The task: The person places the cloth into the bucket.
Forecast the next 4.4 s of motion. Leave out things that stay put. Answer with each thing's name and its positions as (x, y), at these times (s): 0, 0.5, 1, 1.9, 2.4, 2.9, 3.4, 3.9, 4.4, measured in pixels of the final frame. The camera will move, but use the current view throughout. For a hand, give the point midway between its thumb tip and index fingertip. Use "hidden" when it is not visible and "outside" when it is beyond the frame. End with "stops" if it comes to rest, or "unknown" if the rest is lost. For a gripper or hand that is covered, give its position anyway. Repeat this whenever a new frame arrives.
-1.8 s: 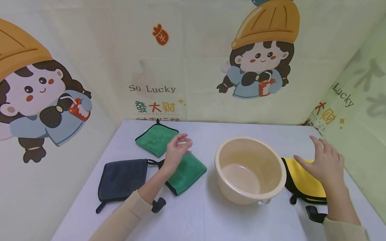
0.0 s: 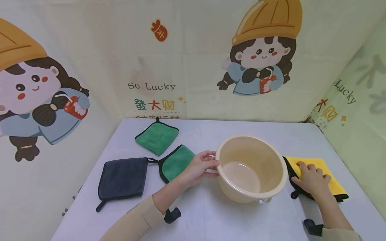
yellow cloth with black trim: (314, 177) (315, 177) (313, 165) (288, 142) (266, 155) (258, 157) (253, 157) (249, 159) (247, 162)
right hand: (298, 174) (300, 173) (306, 161) (276, 151) (253, 164) (242, 170) (238, 172) (235, 174) (233, 175)

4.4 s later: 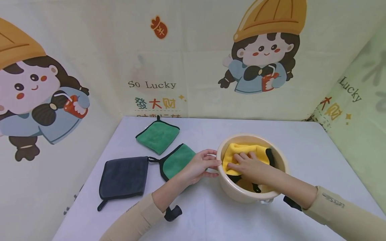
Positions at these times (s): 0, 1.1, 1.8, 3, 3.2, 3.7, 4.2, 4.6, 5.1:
left hand: (221, 159) (221, 159) (220, 159) (217, 158) (206, 158) (194, 172) (191, 176) (192, 176) (192, 172)
right hand: (234, 175) (235, 178) (295, 138) (286, 162) stops

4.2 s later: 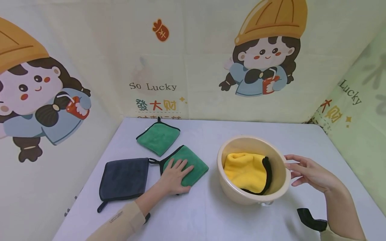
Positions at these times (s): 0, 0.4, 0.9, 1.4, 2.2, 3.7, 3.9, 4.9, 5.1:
green cloth with black trim: (185, 169) (184, 169) (184, 166) (182, 160) (208, 140) (254, 164) (252, 165) (251, 171) (251, 172)
left hand: (192, 178) (192, 178) (193, 174) (191, 163) (217, 142) (268, 179) (266, 183) (261, 185) (256, 174)

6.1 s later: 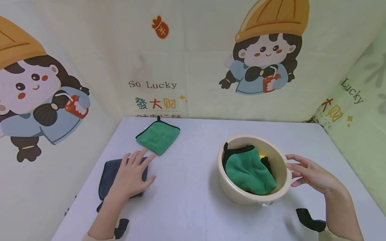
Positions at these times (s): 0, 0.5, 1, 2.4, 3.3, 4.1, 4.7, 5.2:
dark gray cloth: (122, 178) (125, 178) (125, 177) (128, 171) (160, 147) (217, 142) (248, 159) (256, 165)
left hand: (153, 167) (125, 185) (121, 188) (119, 178) (151, 154) (206, 149) (242, 159) (252, 169)

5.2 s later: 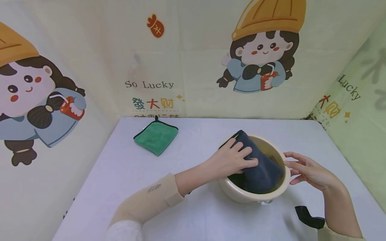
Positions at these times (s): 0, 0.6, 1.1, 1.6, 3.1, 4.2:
left hand: (251, 168) (255, 174) (252, 176) (251, 177) (169, 131) (160, 139)

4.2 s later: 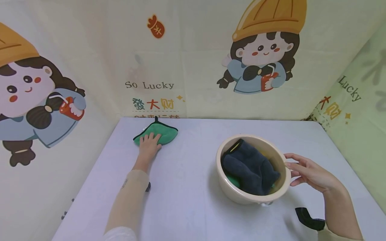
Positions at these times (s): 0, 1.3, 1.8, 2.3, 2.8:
green cloth with black trim: (156, 134) (212, 126) (252, 154) (256, 162) (252, 167)
left hand: (160, 140) (210, 129) (250, 158) (259, 176) (259, 185)

